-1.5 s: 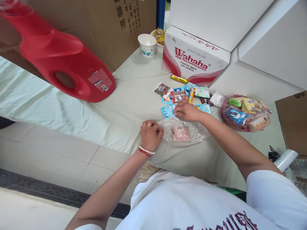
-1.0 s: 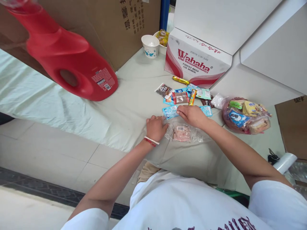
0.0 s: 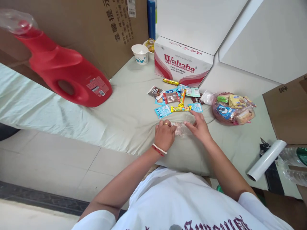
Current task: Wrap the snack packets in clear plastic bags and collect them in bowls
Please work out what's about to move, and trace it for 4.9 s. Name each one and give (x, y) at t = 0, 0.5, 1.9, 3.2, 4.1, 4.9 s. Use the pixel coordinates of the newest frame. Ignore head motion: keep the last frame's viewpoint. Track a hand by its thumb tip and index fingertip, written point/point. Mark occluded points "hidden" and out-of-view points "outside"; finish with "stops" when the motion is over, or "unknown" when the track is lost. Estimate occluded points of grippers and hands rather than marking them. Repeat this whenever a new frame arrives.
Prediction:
pink snack packet: (178, 129) (177, 128) (239, 105) (253, 111) (259, 112) (288, 113)
clear plastic bag: (181, 129) (183, 129) (239, 105) (253, 111) (259, 112) (288, 113)
red bowl of wrapped snacks: (233, 109) (233, 109) (233, 109) (245, 113) (254, 114) (273, 110)
left hand: (174, 130)/(176, 131) (174, 130)/(168, 120) (167, 144)/(167, 142) (168, 147)/(171, 147) stops
right hand: (185, 122)/(186, 117) (203, 126)/(202, 123) (238, 100)/(238, 101) (242, 129)/(242, 129) (224, 106)/(223, 103) (257, 120)/(256, 115)

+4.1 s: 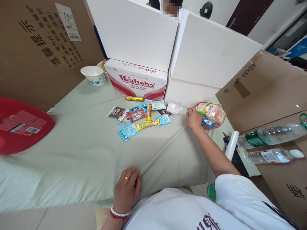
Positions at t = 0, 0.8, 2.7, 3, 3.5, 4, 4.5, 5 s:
pink snack packet: (213, 112) (233, 109) hidden hidden hidden hidden hidden hidden
clear plastic bag: (213, 112) (233, 109) hidden hidden hidden hidden hidden hidden
red bowl of wrapped snacks: (210, 115) (224, 108) (218, 98) stops
clear plastic bag: (175, 108) (175, 108) (175, 108) (172, 108) (169, 145) (170, 161) (165, 148) (152, 155)
left hand: (138, 174)/(141, 174) (139, 173)/(143, 172) (140, 172)/(143, 171) (140, 174)/(144, 174) (151, 161)/(152, 157) (159, 155)/(157, 157) (148, 154)/(145, 156) (146, 148)/(142, 149)
right hand: (188, 113)/(186, 110) (216, 118)/(215, 114) (212, 105)/(209, 106) (177, 111)/(177, 109) (176, 141)/(175, 142) (175, 149)/(177, 154) (172, 153)/(173, 153) (163, 156)/(161, 157)

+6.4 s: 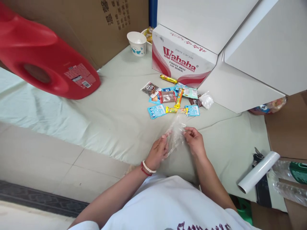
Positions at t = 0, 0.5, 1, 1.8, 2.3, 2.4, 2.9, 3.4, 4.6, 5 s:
clear plastic bag: (175, 135) (168, 136) (170, 141) (181, 147) stops
dark brown snack packet: (195, 102) (195, 102) (195, 102) (195, 102) (195, 102) (195, 102) (195, 102) (195, 100) (198, 102) (179, 134)
clear plastic bag: (206, 100) (206, 100) (206, 100) (206, 100) (204, 100) hidden hidden hidden hidden (218, 110)
left hand: (166, 134)/(172, 133) (156, 135)/(160, 133) (149, 133)/(153, 132) (172, 135)/(172, 123) (169, 135)/(169, 123) stops
right hand: (183, 131)/(185, 129) (182, 133)/(183, 141) (192, 134)/(194, 138) (208, 144)/(209, 149) (203, 106)/(202, 93) (203, 105)/(202, 98) (206, 107)/(206, 102) (198, 104)/(197, 93) (201, 106)/(203, 102) (184, 143)/(184, 138)

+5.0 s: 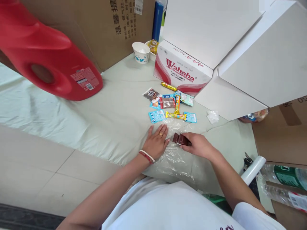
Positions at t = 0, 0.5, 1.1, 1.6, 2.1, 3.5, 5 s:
clear plastic bag: (177, 152) (177, 152) (177, 152) (177, 152) (178, 145) (177, 143) (202, 139)
dark brown snack packet: (179, 139) (182, 147) (183, 145) (181, 146) (182, 147) (179, 143) (206, 139)
right hand: (184, 148)/(184, 143) (186, 132)/(190, 134) (185, 151)/(187, 146) (184, 155)/(184, 143) (202, 164)/(200, 166) (180, 154)/(174, 151) (199, 142)/(200, 136)

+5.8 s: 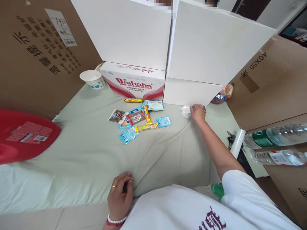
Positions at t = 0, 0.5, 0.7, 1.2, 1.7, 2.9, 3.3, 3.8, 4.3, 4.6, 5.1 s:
clear plastic bag: (186, 111) (164, 141) (160, 154) (161, 156) (162, 154) (165, 146) (161, 153) (161, 147) (159, 161) (159, 157) (157, 160)
left hand: (131, 182)/(132, 181) (144, 171)/(147, 171) (155, 157)/(155, 157) (151, 158)/(151, 161) (153, 162)/(151, 165) (154, 156)/(156, 157) (145, 157)/(146, 159) (159, 164)/(156, 157) (140, 165)/(137, 163) (151, 166)/(153, 157) (130, 156)/(132, 162)
right hand: (192, 109)/(193, 108) (166, 145)/(169, 144) (160, 158)/(162, 156) (164, 158)/(165, 158) (168, 157)/(167, 156) (160, 162)/(157, 162) (172, 164)/(173, 163) (159, 162)/(155, 162) (180, 167)/(181, 165) (163, 163)/(163, 156) (175, 156)/(178, 160)

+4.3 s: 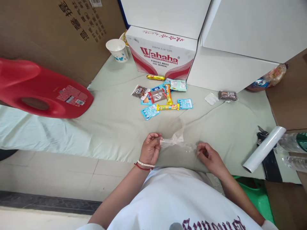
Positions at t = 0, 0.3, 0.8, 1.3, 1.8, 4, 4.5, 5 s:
bunch of yellow snack bars: (168, 98) (168, 98) (168, 98) (168, 98) (168, 98) (169, 91) (173, 131) (169, 132)
left hand: (160, 140)/(157, 138) (172, 143)/(173, 135) (152, 130)/(153, 136) (164, 139)/(168, 136) (165, 138)/(161, 126) (161, 137)/(158, 125) (157, 142)/(151, 130) (155, 145)/(157, 135)
right hand: (198, 151)/(198, 149) (182, 143)/(182, 136) (195, 139)/(197, 143) (200, 139)/(200, 143) (192, 128)/(191, 126) (170, 101)/(172, 97) (174, 137)/(178, 125) (175, 138)/(172, 128)

